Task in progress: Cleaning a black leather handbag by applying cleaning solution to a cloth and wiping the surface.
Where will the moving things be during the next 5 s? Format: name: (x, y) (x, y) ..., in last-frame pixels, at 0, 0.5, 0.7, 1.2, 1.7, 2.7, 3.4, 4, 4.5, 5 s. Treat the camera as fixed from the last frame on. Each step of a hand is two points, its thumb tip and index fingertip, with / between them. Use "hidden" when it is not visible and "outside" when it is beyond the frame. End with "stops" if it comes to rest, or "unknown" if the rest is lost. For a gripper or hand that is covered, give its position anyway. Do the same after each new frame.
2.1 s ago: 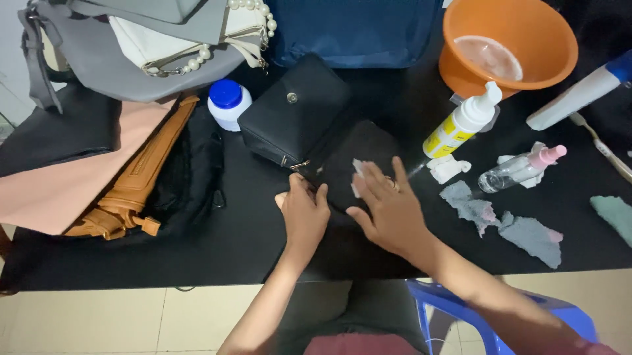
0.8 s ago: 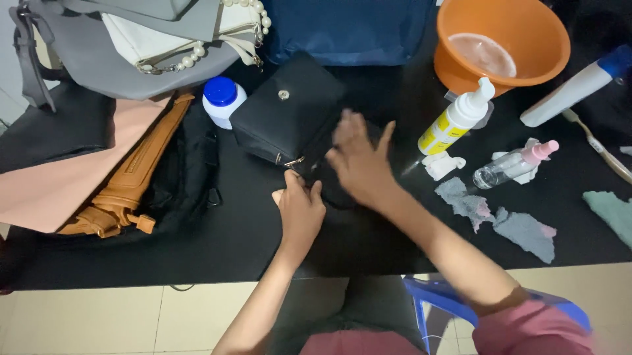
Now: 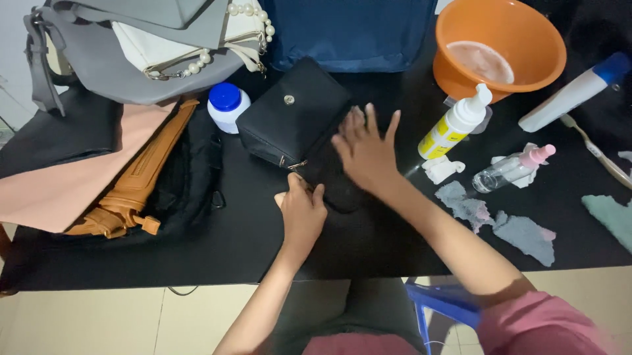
small white cleaning wipe: (354, 118) (330, 154) (320, 169) (325, 173) (328, 162) (346, 184) (379, 130) (388, 149) (370, 172) (351, 202)
white and yellow foam pump bottle: (453, 126) (453, 126) (453, 126) (453, 126) (453, 126) (453, 126) (453, 126) (456, 115) (441, 110) (441, 110)
right hand: (330, 143)/(342, 125) (330, 149)/(333, 133) (318, 194)/(314, 169) (310, 213)/(316, 179) (313, 198)/(322, 163) (330, 216)/(340, 181) (343, 157)/(371, 134) (345, 166)/(382, 149) (329, 204)/(365, 173) (311, 249)/(344, 204)

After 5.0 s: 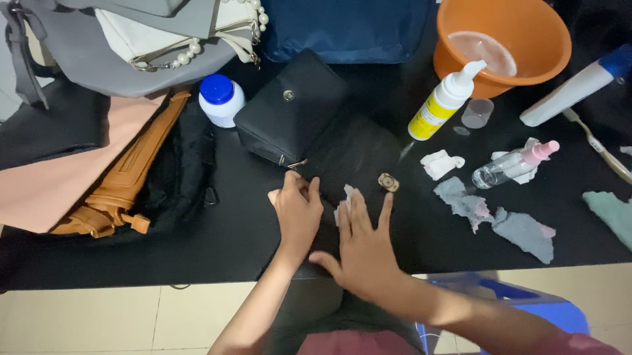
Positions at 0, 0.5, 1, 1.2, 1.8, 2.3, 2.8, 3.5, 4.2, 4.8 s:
small white cleaning wipe: (348, 199) (348, 186) (384, 141) (342, 151) (324, 152) (348, 124) (360, 113) (332, 182) (393, 135) (369, 155)
right hand: (306, 247)/(340, 201) (312, 219)/(344, 184) (347, 165)/(374, 142) (320, 186)/(335, 158) (305, 175)/(319, 155) (308, 156)/(328, 134) (347, 136)/(349, 126) (316, 215)/(326, 190) (376, 151)/(386, 144) (360, 184)/(360, 158)

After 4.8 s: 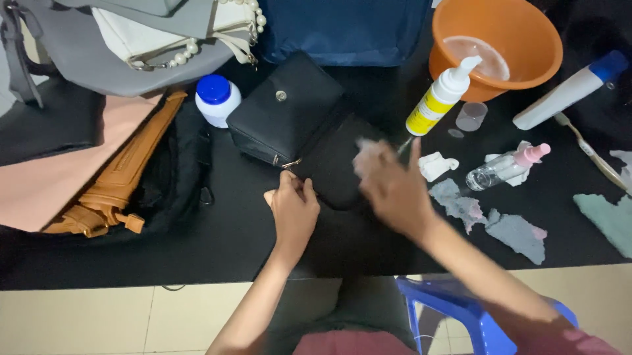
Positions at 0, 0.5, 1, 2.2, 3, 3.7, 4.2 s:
small white cleaning wipe: (366, 157) (343, 179) (328, 184) (309, 166) (356, 114) (324, 155) (323, 152)
right hand: (358, 186)/(358, 161) (332, 213)/(338, 181) (325, 210)/(325, 186) (313, 181)/(305, 167) (341, 140)/(345, 123) (323, 176)/(316, 155) (319, 172)/(314, 157)

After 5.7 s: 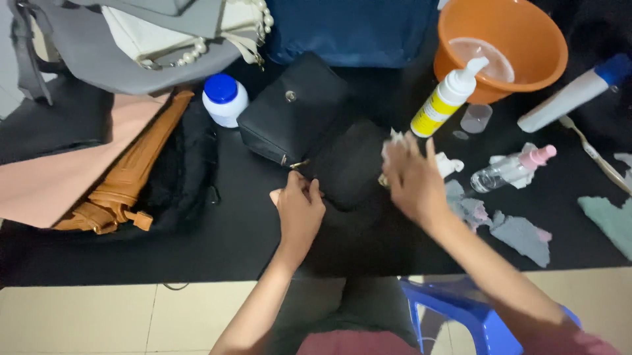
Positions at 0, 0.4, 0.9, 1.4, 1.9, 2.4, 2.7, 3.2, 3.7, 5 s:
small white cleaning wipe: (394, 148) (371, 143) (356, 121) (335, 145) (314, 168) (325, 174) (361, 122) (328, 153) (328, 177) (434, 200)
right hand: (383, 167)/(383, 146) (360, 168)/(360, 146) (336, 146)/(340, 139) (316, 159)/(323, 149) (317, 181)/(311, 166) (320, 202)/(319, 174) (346, 150)/(349, 129) (321, 175)/(321, 156) (325, 206)/(323, 179) (476, 186)/(476, 177)

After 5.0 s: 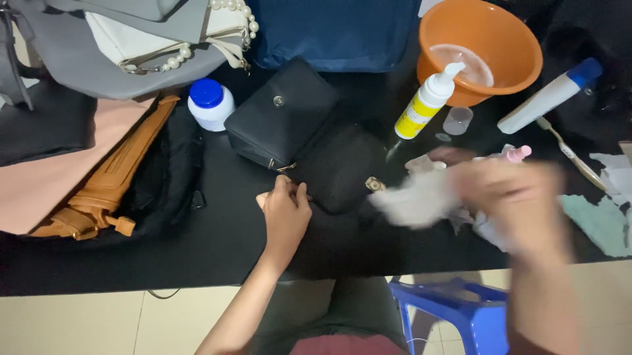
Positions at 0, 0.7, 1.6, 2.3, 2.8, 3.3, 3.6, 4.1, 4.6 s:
small white cleaning wipe: (417, 199) (483, 83) (487, 47) (490, 43) (472, 38) (483, 22) (481, 57) (495, 43) (465, 38)
right hand: (456, 185)/(456, 177) (463, 77)/(468, 77) (483, 20)/(481, 23) outside/(505, 22) (468, 35)/(469, 33) (489, 12)/(495, 10) (496, 38)/(497, 30) (495, 45)/(499, 39) (484, 28)/(488, 22)

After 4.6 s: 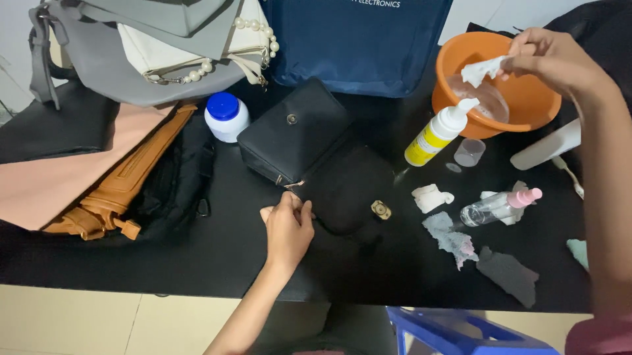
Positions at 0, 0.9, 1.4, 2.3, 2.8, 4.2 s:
small white cleaning wipe: (482, 71) (467, 56) (497, 79) (488, 86) (476, 87) (445, 100)
light green cloth: (578, 252) (578, 252) (578, 252) (578, 252) (578, 252) (599, 267)
right hand: (502, 63)/(506, 57) (479, 58)/(475, 57) (497, 73)/(493, 61) (501, 91)/(498, 92) (483, 81)/(490, 82) (583, 261)/(610, 242)

